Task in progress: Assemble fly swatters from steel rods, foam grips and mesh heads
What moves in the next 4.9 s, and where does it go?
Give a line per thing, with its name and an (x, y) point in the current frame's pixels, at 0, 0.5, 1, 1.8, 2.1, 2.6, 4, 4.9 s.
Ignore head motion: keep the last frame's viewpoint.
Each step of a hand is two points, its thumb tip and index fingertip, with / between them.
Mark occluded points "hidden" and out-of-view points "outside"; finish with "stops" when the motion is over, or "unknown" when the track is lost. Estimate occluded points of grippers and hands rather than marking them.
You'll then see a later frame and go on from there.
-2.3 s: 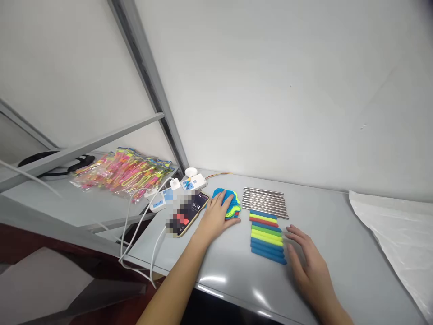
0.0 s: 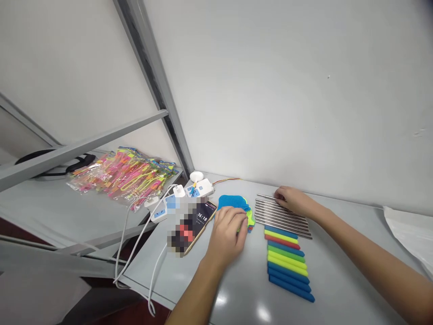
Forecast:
steel telescopic rod: (277, 198) (368, 235) outside outside outside (313, 291) (317, 312) outside
blue foam grip: (292, 288) (292, 288) (294, 293) (276, 299) (256, 286) (259, 293) (258, 290) (228, 313)
left hand: (245, 223)/(250, 222) (279, 293)/(283, 287) (276, 293)/(282, 292) (259, 304)/(262, 301) (256, 286)/(257, 280) (271, 299)/(274, 290) (246, 266)/(266, 279) (214, 243)/(234, 266)
right hand: (278, 199)/(277, 202) (349, 236)/(342, 236) (402, 299)/(399, 298) (397, 302)/(392, 298) (391, 297)/(397, 299) (293, 253)/(295, 258) (313, 242)/(306, 285) (271, 279)/outside

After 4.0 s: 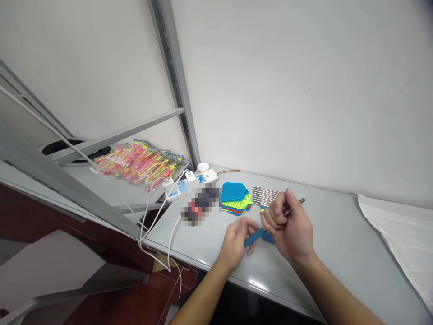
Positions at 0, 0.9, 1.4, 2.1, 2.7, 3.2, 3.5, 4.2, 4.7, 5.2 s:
steel telescopic rod: (284, 214) (263, 226) (276, 210) (301, 225) (296, 224) (281, 218) (248, 226) (216, 213) (230, 215) (286, 229)
blue foam grip: (253, 238) (233, 242) (253, 237) (278, 246) (272, 245) (265, 238) (249, 242) (215, 252) (223, 253) hidden
blue mesh swatter head: (234, 191) (234, 191) (234, 191) (234, 191) (234, 191) (234, 191) (234, 191) (232, 193) (258, 186) (323, 207)
left hand: (245, 218)/(259, 230) (221, 205)/(236, 218) (250, 220)/(256, 231) (271, 257)/(263, 268) (278, 247)/(275, 260) (267, 243)/(264, 256) (252, 234)/(252, 247) (215, 222)/(222, 237) (227, 224)/(231, 244) (280, 236)/(286, 246)
right hand: (289, 191)/(282, 213) (260, 205)/(256, 234) (280, 191)/(276, 210) (304, 206)/(308, 218) (295, 205)/(292, 222) (292, 196)/(291, 219) (257, 193)/(252, 210) (228, 205)/(227, 196) (263, 195)/(264, 187) (332, 220)/(333, 208)

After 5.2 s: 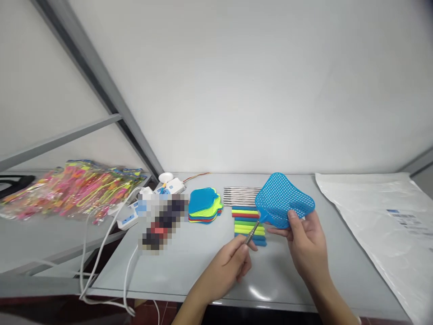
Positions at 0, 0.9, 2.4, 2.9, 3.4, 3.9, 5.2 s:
steel telescopic rod: (252, 233) (251, 253) (269, 235) (294, 227) (307, 243) (330, 282) (343, 286)
blue foam grip: hidden hidden (245, 279) (245, 292) outside outside outside
blue mesh swatter head: (283, 200) (283, 215) (290, 204) (324, 193) (362, 193) outside outside
left hand: (246, 244)/(254, 251) (249, 266)/(247, 278) (273, 225)/(277, 240) (283, 243)/(281, 261) (285, 269)/(282, 291) (287, 323)/outside outside
right hand: (289, 214)/(289, 200) (288, 231)/(288, 215) (276, 217)/(284, 232) (311, 200)/(313, 211) (324, 219)/(313, 229) (338, 248)/(323, 268) (335, 265)/(322, 281)

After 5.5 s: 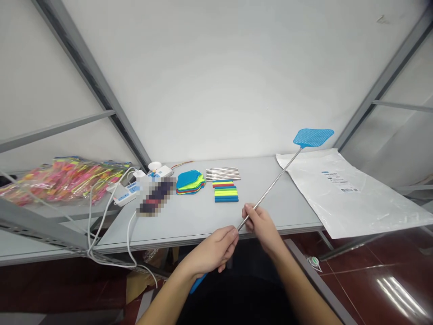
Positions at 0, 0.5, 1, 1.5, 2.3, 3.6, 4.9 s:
steel telescopic rod: (267, 192) (266, 186) (276, 182) (285, 185) (277, 187) (248, 196) (218, 196)
blue foam grip: (198, 283) (187, 281) hidden hidden (213, 236) (202, 227) (206, 209)
blue mesh swatter head: (313, 137) (321, 124) (348, 110) (370, 119) (360, 122) (301, 154) (234, 166)
left hand: (237, 230)/(235, 248) (231, 227)/(229, 246) (227, 233)/(221, 252) (220, 238)/(220, 252) (214, 234)/(216, 248) (202, 226)/(206, 240) (208, 213)/(213, 227)
right hand: (250, 201)/(247, 214) (254, 188)/(251, 200) (268, 179)/(265, 192) (257, 195)/(257, 206) (237, 207)/(224, 203) (230, 202)/(214, 201) (250, 174)/(242, 172)

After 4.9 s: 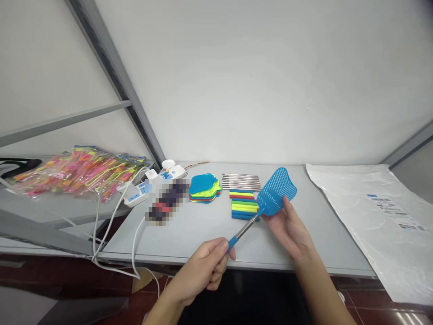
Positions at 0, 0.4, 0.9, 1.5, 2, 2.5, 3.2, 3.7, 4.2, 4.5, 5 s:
steel telescopic rod: (247, 227) (280, 211) (301, 189) hidden hidden hidden (288, 191) stops
blue foam grip: (231, 244) (272, 213) hidden hidden hidden hidden (299, 184) stops
blue mesh swatter head: (276, 191) (305, 176) (292, 164) (276, 171) stops
steel telescopic rod: (240, 175) (240, 175) (240, 175) (240, 175) (239, 176) (238, 174) (334, 225) (318, 222) (323, 207) (328, 189) (311, 187)
blue foam grip: (244, 217) (244, 217) (244, 217) (244, 217) (244, 217) (248, 222) (249, 225) (254, 207) (274, 212) (277, 211) (280, 212)
left hand: (228, 240)/(234, 259) (265, 222)/(270, 238) (305, 216)/(311, 221) (237, 218)/(235, 217) (235, 223)/(229, 219) (238, 223)/(234, 219) (240, 226)/(240, 224) (250, 198)/(250, 201) (284, 212)/(282, 214) (284, 211)/(285, 211) (290, 214)/(291, 212)
right hand: (286, 195)/(273, 190) (304, 184)/(300, 181) (302, 195)/(300, 199) (286, 190)/(290, 188) (230, 172)/(232, 175) (231, 172)/(232, 174) (302, 203)/(311, 210) (299, 208)/(300, 211) (304, 191)/(305, 202) (327, 167)/(318, 182) (310, 164)/(302, 180)

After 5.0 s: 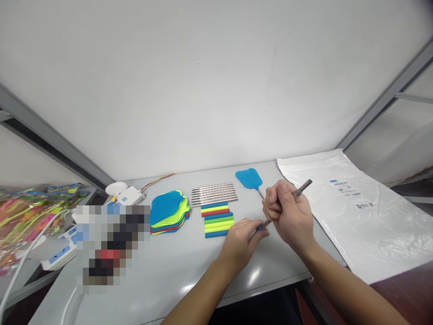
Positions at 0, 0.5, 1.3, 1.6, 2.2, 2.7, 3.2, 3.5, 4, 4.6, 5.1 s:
steel telescopic rod: (285, 205) (284, 210) (283, 212) (270, 220) (258, 228) (200, 252) (168, 265) (165, 250) (111, 265) (157, 241) (218, 227)
blue foam grip: (258, 229) (260, 232) (259, 232) (259, 232) (245, 241) (184, 269) (159, 286) (177, 263) (140, 307) (172, 281) hidden
blue mesh swatter head: (166, 206) (166, 206) (166, 206) (166, 206) (166, 206) (166, 206) (166, 206) (166, 206) (160, 215) (190, 184) (236, 178)
left hand: (268, 232)/(269, 227) (266, 234)/(269, 231) (265, 234)/(269, 235) (262, 234)/(265, 235) (236, 233)/(249, 231) (148, 237)/(191, 237) (129, 246)/(169, 254) (186, 260)/(194, 249) (132, 262)/(146, 282) (170, 245)/(187, 250) (221, 238)/(234, 242)
right hand: (280, 183)/(274, 202) (275, 189)/(271, 208) (271, 195)/(266, 211) (256, 209)/(255, 222) (290, 184)/(279, 212) (238, 201)/(221, 234) (207, 208)/(198, 243) (193, 201)/(186, 226) (159, 230)/(158, 214) (186, 187)/(196, 184) (244, 184)/(244, 177)

